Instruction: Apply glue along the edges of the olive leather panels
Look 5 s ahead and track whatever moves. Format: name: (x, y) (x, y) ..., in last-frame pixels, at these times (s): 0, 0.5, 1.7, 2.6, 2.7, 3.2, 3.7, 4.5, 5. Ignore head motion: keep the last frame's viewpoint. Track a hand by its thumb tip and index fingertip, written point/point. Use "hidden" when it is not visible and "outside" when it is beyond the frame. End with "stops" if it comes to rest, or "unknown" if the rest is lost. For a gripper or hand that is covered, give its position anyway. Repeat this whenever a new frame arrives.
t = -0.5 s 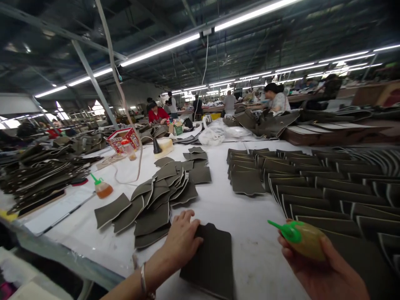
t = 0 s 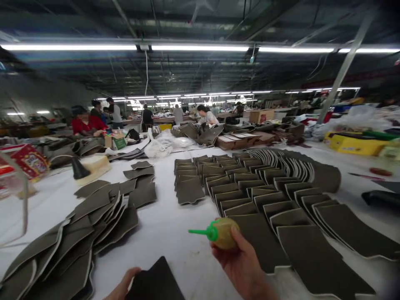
glue squeeze bottle with green nozzle: (224, 233) (217, 237) (183, 255) (179, 250) (179, 248) (184, 250) (182, 253) (173, 286) (177, 288)
olive leather panel: (131, 296) (122, 286) (118, 280) (118, 279) (117, 279) (117, 280) (116, 281) stops
right hand: (229, 228)/(219, 225) (221, 232)/(215, 224) (175, 262)/(183, 234) (171, 254)/(178, 233) (172, 254)/(178, 233) (176, 249)/(184, 231) (173, 257)/(183, 238) (167, 281)/(176, 259) (171, 284)/(179, 259)

